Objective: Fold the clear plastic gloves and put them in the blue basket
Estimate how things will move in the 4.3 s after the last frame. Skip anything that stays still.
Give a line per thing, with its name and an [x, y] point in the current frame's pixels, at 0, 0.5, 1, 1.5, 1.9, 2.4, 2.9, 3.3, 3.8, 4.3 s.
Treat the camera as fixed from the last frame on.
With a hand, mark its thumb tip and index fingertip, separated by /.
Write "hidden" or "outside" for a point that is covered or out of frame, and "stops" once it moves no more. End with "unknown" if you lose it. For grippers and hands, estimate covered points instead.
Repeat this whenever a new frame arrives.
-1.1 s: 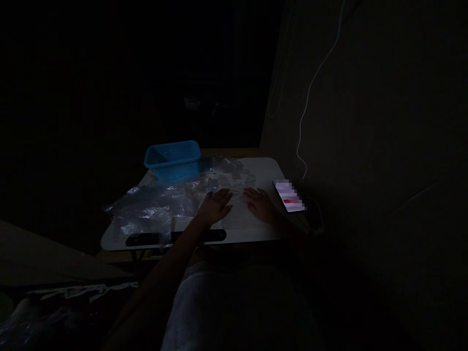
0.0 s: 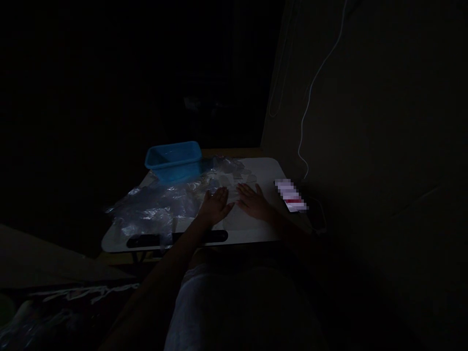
clear plastic glove: [237, 192] [236, 193] [236, 193] [242, 193] [244, 194] [247, 196] [244, 206] [250, 210] [252, 208] [247, 200]
left hand: [232, 204]/[229, 192] [232, 205]/[230, 194] [231, 204]/[231, 195] [232, 204]/[233, 193] [246, 213]/[249, 200] [242, 214]/[246, 201] [232, 244]/[238, 229] [239, 240]/[241, 238] [235, 202]/[234, 204] [234, 186]/[232, 187]
right hand: [238, 202]/[235, 190] [235, 204]/[234, 193] [235, 204]/[234, 193] [260, 201]/[253, 193] [257, 207]/[252, 201] [260, 210]/[254, 204] [269, 241]/[262, 226] [273, 234]/[268, 233] [271, 201]/[269, 207] [262, 201]/[264, 190]

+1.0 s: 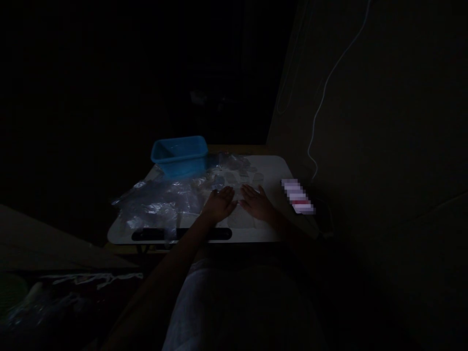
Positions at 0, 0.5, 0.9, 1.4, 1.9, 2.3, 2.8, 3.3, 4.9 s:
clear plastic glove: [241, 190] [247, 191] [249, 192] [252, 195] [249, 204] [255, 209] [257, 207] [252, 199] [251, 203]
left hand: [236, 202]/[235, 192] [237, 202]/[238, 190] [250, 212]/[254, 198] [247, 213]/[251, 199] [235, 242]/[242, 227] [243, 239]/[245, 237] [240, 200]/[239, 202] [239, 183]/[237, 185] unknown
right hand: [239, 201]/[239, 190] [265, 200]/[258, 192] [262, 206]/[256, 200] [265, 209]/[259, 203] [273, 241]/[266, 226] [278, 234]/[272, 232] [277, 201]/[275, 206] [267, 200]/[270, 189] [274, 211]/[272, 203]

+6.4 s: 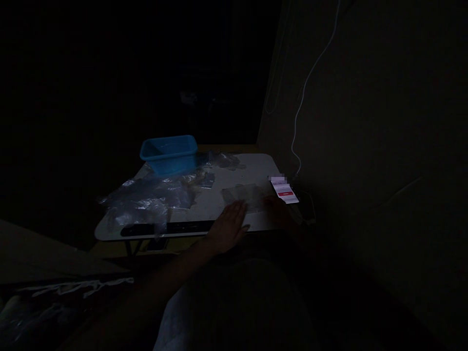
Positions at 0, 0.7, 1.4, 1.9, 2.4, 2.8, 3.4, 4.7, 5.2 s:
clear plastic glove: [245, 198] [246, 196] [246, 195] [247, 196] [246, 196] [246, 196] [238, 200] [239, 206] [240, 193]
right hand: [266, 203]/[260, 202] [267, 202]/[261, 195] [243, 219]/[242, 205] [255, 218]/[257, 203] [247, 211]/[246, 199] [254, 211]/[253, 198] [247, 212]/[242, 202] [265, 207]/[257, 199] [259, 174]/[245, 187]

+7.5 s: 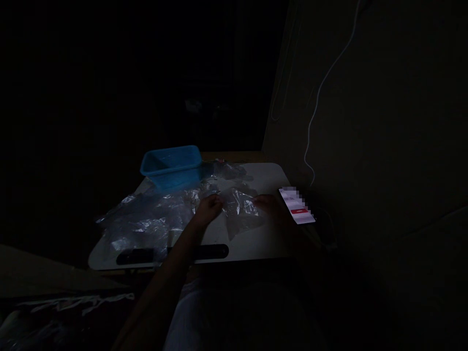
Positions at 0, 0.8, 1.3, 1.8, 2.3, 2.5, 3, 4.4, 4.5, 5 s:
left hand: [224, 202]/[221, 205] [227, 209]/[223, 199] [224, 210]/[223, 193] [223, 209]/[224, 195] [223, 208]/[221, 214] [224, 207]/[221, 213] [223, 207]/[221, 211] [226, 210]/[228, 209] stops

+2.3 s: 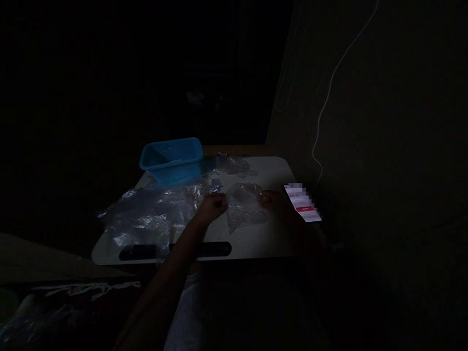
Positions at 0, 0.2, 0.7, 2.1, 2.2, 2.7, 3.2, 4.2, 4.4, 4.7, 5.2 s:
left hand: [226, 203]/[223, 209] [226, 203]/[223, 209] [225, 202]/[224, 206] [229, 206]/[231, 205] [228, 204]/[230, 205] [225, 203]/[229, 205] [225, 204]/[229, 207] [246, 214]/[241, 197] [244, 216]/[238, 200] [233, 212]/[232, 199] [224, 207]/[222, 201]

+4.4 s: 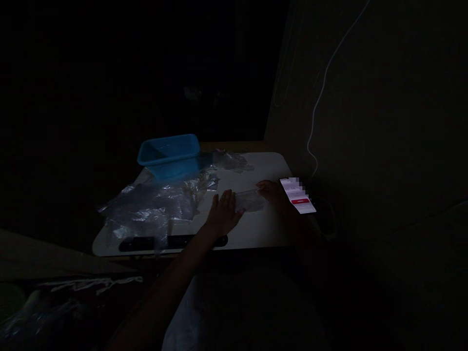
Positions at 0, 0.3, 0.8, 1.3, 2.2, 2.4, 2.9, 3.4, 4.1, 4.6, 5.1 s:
left hand: [241, 210]/[235, 195] [230, 206]/[229, 194] [221, 202]/[220, 196] [227, 207]/[230, 196] [228, 206]/[223, 193] stops
right hand: [259, 191]/[256, 187] [259, 191]/[256, 188] [258, 193]/[255, 188] [264, 187]/[258, 185] [228, 212]/[227, 198] [234, 209]/[234, 196] [249, 202]/[248, 191] [254, 199]/[256, 188] [250, 201]/[246, 191] [253, 193]/[249, 187] [241, 189]/[237, 178]

